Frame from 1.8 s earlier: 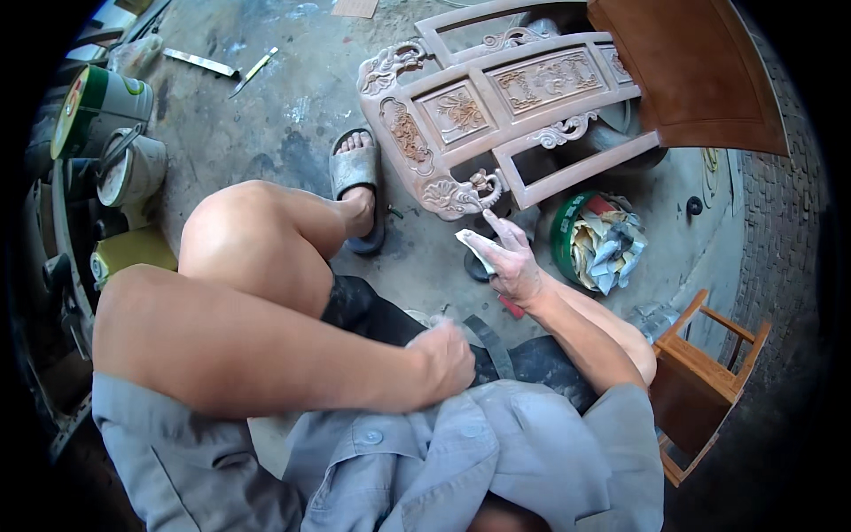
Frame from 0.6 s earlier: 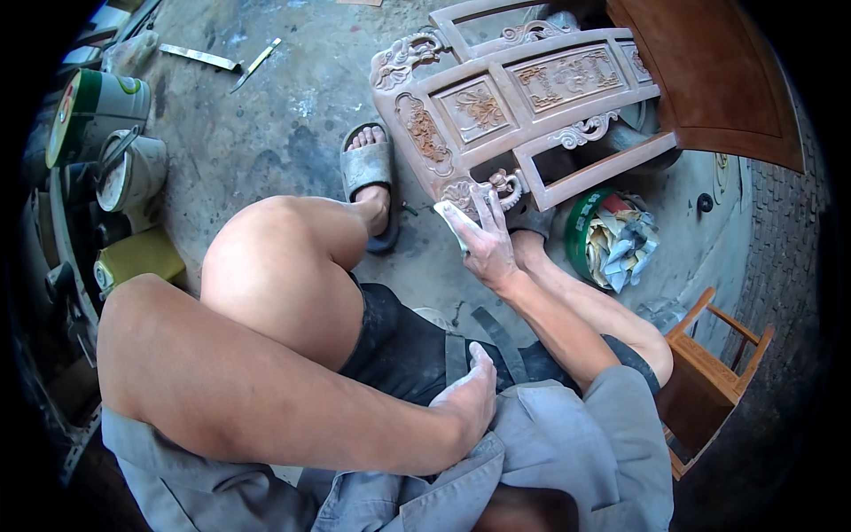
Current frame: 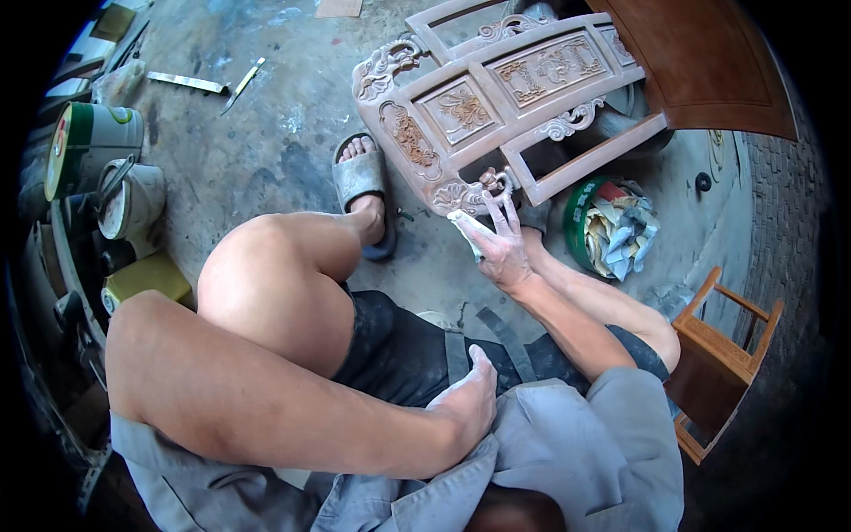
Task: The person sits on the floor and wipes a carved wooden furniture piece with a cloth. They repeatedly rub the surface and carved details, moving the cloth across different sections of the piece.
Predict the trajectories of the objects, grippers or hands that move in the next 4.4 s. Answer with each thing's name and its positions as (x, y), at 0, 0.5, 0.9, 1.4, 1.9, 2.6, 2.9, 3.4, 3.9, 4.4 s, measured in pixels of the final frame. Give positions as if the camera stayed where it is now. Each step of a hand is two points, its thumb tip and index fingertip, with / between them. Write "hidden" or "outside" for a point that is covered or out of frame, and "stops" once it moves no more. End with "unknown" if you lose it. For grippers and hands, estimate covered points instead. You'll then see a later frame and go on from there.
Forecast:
folded pale sanding cloth: (465, 230) (452, 204) (475, 191) (460, 196) (454, 187) (443, 212) (439, 222) (422, 197) (442, 201) (463, 195)
left hand: (458, 252)/(513, 283) (479, 240)/(533, 279) (482, 233)/(533, 278) (465, 226)/(515, 265) (464, 226)/(514, 269) (452, 232)/(502, 277) (454, 233)/(506, 283) (451, 239)/(503, 292) (451, 247)/(498, 299) (427, 225)/(489, 296)
right hand: (473, 241)/(451, 209) (478, 220)/(452, 193) (487, 199)/(456, 184) (474, 206)/(443, 191) (472, 206)/(448, 172) (452, 222)/(434, 186) (448, 225)/(429, 193) (439, 219)/(423, 181) (449, 221)/(449, 184) (468, 211)/(455, 176)

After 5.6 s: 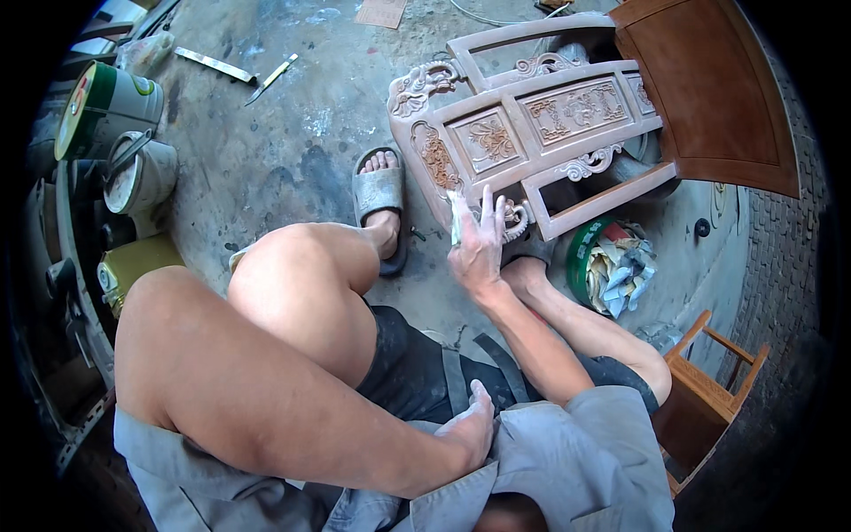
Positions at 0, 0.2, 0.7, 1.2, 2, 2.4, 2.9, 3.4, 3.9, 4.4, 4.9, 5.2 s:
folded pale sanding cloth: (455, 217) (461, 216) (450, 183) (440, 186) (427, 166) (429, 148) (424, 164) (438, 125) (443, 202) (433, 200) (486, 254) (554, 239)
left hand: (396, 285)/(441, 388) (397, 254)/(453, 353) (401, 297)/(456, 395) (409, 261)/(463, 376) (394, 245)/(448, 346) (397, 246)/(450, 342) (393, 250)/(443, 340) (381, 248)/(435, 339) (391, 241)/(423, 322) (505, 231)/(497, 268) (469, 371)/(497, 340) (444, 394)/(470, 370)
right hand: (461, 222)/(459, 191) (467, 225)/(458, 191) (454, 196)/(452, 167) (452, 202)/(434, 169) (441, 178)/(427, 144) (437, 166)/(424, 134) (431, 168)/(422, 133) (450, 140)/(419, 112) (463, 198)/(423, 195) (461, 223)/(434, 206) (501, 271)/(483, 254) (551, 257)/(560, 224)

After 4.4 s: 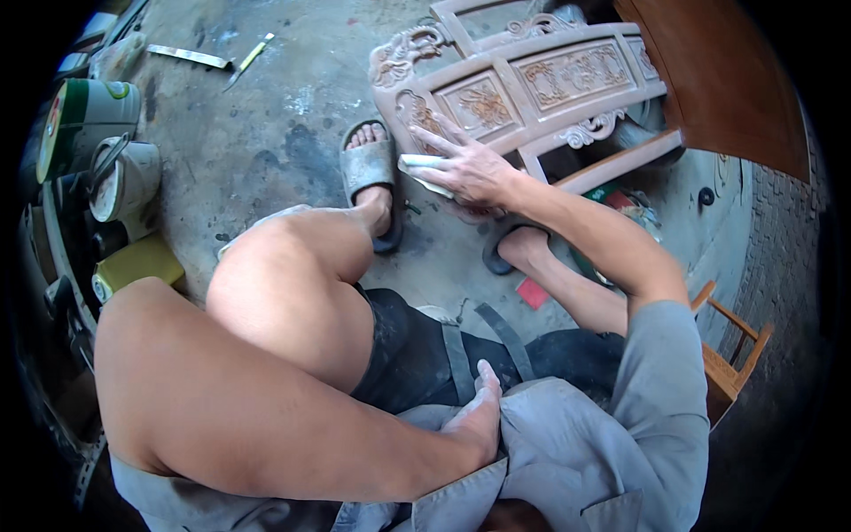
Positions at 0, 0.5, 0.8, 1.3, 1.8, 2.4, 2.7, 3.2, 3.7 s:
folded pale sanding cloth: (423, 173) (482, 226) (553, 207) (491, 256) (709, 314) (700, 287) (703, 287) (677, 279) (658, 251)
left hand: (497, 222)/(491, 258) (469, 357)/(496, 323) (445, 379)/(470, 353) (502, 371)/(517, 343) unknown
right hand: (454, 195)/(424, 179) (499, 242)/(479, 226) (550, 225)/(558, 191) (497, 273)/(492, 242) (705, 312)/(711, 306) (699, 287)/(699, 280) (700, 289)/(698, 279) (671, 269)/(665, 270) (651, 248)/(647, 253)

